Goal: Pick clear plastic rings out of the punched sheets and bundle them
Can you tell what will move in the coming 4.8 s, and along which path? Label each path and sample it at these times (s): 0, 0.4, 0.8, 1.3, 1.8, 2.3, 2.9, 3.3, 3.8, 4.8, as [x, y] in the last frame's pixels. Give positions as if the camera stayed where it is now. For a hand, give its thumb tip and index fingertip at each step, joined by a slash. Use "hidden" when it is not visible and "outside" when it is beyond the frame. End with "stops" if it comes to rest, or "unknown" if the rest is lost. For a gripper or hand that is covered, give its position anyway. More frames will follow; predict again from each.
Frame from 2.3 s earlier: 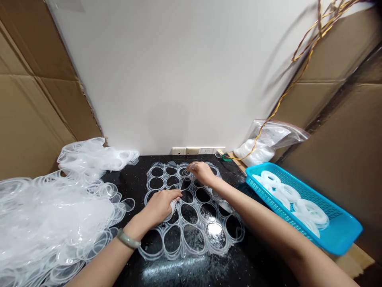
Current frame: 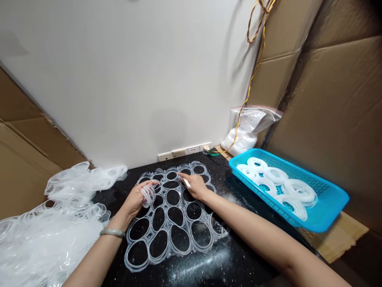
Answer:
slim white picking tool: [186, 183] [187, 181] [193, 166] [179, 166] [181, 168] [180, 170] [179, 163] [179, 159] [178, 153] [185, 159]
bundle of clear plastic rings: [148, 195] [139, 195] [142, 205] [135, 188] [160, 201] [162, 202] [160, 202] [159, 192] [162, 172] [143, 176]
left hand: [155, 184]/[154, 184] [144, 188]/[145, 184] [148, 189]/[150, 189] [137, 173]/[139, 166] [169, 189]/[175, 185] [170, 190]/[175, 186] [167, 190]/[173, 188] [163, 178]/[168, 177] [164, 164]/[164, 162] [145, 168]/[144, 166]
right hand: [181, 180]/[178, 174] [183, 178]/[180, 173] [185, 166]/[182, 165] [168, 173]/[170, 175] [171, 176]/[172, 177] [171, 178]/[171, 180] [177, 150]/[176, 152] [168, 163]/[167, 163] [168, 158]/[168, 159] [176, 160]/[175, 163]

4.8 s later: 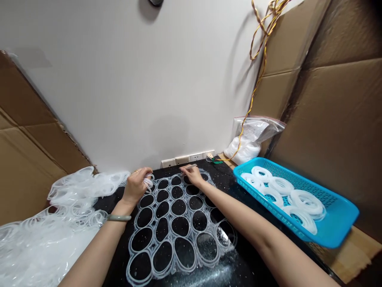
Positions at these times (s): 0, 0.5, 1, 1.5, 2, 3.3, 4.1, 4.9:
clear punched plastic sheet: [178, 223] [178, 223] [184, 224] [169, 233] [55, 235] hidden hidden hidden
slim white picking tool: [190, 167] [219, 193] [250, 218] [210, 198] outside hidden [217, 197] [217, 197]
bundle of clear plastic rings: [149, 183] [168, 257] [189, 274] outside outside outside [178, 211] [175, 221]
left hand: [151, 174]/[150, 172] [183, 236]/[190, 241] [201, 256]/[209, 255] [144, 284]/[158, 269] [130, 274]/[134, 280] [49, 279]/[69, 268] [184, 209]/[181, 211] [176, 221]/[177, 213]
right hand: [181, 167]/[179, 169] [206, 205]/[205, 204] [235, 224]/[230, 224] [199, 207]/[195, 208] outside [170, 194]/[168, 195] [185, 207]/[182, 207] [182, 209]/[179, 209]

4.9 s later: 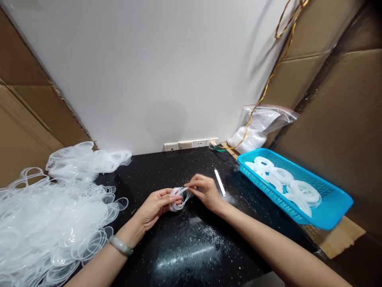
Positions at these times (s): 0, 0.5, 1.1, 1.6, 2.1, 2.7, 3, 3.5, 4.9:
bundle of clear plastic rings: [178, 199] [181, 196] [166, 194] [166, 195] [167, 195] [158, 189] [152, 185] [157, 187] [157, 191]
left hand: [180, 199]/[180, 192] [181, 200]/[181, 188] [170, 192]/[167, 184] [171, 192]/[168, 185] [171, 190]/[168, 185] [164, 186]/[159, 180] [159, 184]/[154, 175] [160, 187]/[160, 178] [160, 188]/[157, 184]
right hand: [186, 188]/[183, 188] [188, 185]/[186, 187] [196, 184]/[194, 185] [200, 178]/[198, 179] [209, 175]/[205, 173] [196, 183]/[197, 181] [180, 189]/[181, 186] [197, 180]/[196, 179] [185, 174]/[184, 173]

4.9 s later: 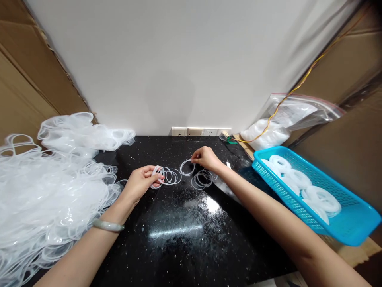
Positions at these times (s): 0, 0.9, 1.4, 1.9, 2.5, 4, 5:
bundle of clear plastic rings: [162, 177] [165, 176] [166, 177] [166, 176] [165, 177] [154, 175] [154, 170]
cluster of small clear rings: [187, 167] [188, 168] [191, 162] [194, 162] [201, 158] [178, 164] [187, 162]
left hand: [166, 175]/[162, 169] [167, 173]/[164, 170] [168, 173]/[163, 170] [168, 173]/[164, 170] [167, 173]/[164, 170] [156, 171]/[154, 166] [158, 164]/[158, 160]
right hand: [193, 162]/[192, 162] [193, 163]/[192, 162] [200, 156]/[199, 156] [209, 156]/[209, 156] [176, 175]/[175, 168] [180, 157]/[179, 157] [175, 169]/[173, 160]

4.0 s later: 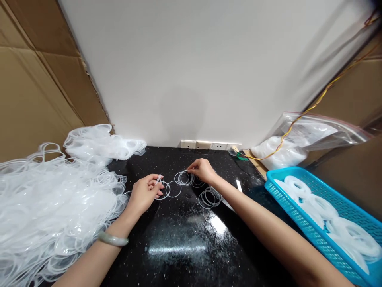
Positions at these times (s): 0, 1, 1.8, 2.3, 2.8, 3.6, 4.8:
bundle of clear plastic rings: [161, 188] [162, 183] [190, 221] [191, 221] [196, 220] [200, 220] [193, 215]
cluster of small clear rings: [185, 178] [195, 175] stops
left hand: [163, 184]/[162, 178] [167, 178]/[167, 173] [193, 211]/[196, 213] [190, 210]/[186, 215] [182, 204]/[179, 206] [184, 210]/[184, 213] [184, 204]/[182, 209]
right hand: [188, 171]/[186, 170] [183, 184]/[181, 174] [195, 216]/[192, 218] [199, 214]/[193, 213] [206, 215]/[206, 217] [215, 210]/[212, 211] [216, 213]/[216, 215]

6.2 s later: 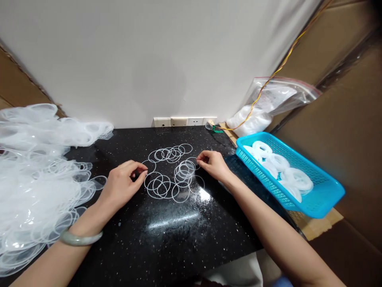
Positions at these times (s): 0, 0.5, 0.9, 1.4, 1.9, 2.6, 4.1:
bundle of clear plastic rings: [159, 187] [159, 187] [159, 187] [154, 189] [152, 165] [190, 150] hidden
left hand: [147, 172]/[147, 172] [142, 187]/[150, 183] [143, 194]/[151, 189] [142, 194]/[144, 196] [160, 161]/[157, 158] [189, 150]/[195, 150] [182, 174]/[195, 168]
right hand: [199, 162]/[197, 163] [196, 178]/[192, 180] [197, 170]/[194, 172] [196, 170]/[193, 173] [196, 169]/[194, 171] [202, 158]/[198, 160] [201, 159]/[198, 160]

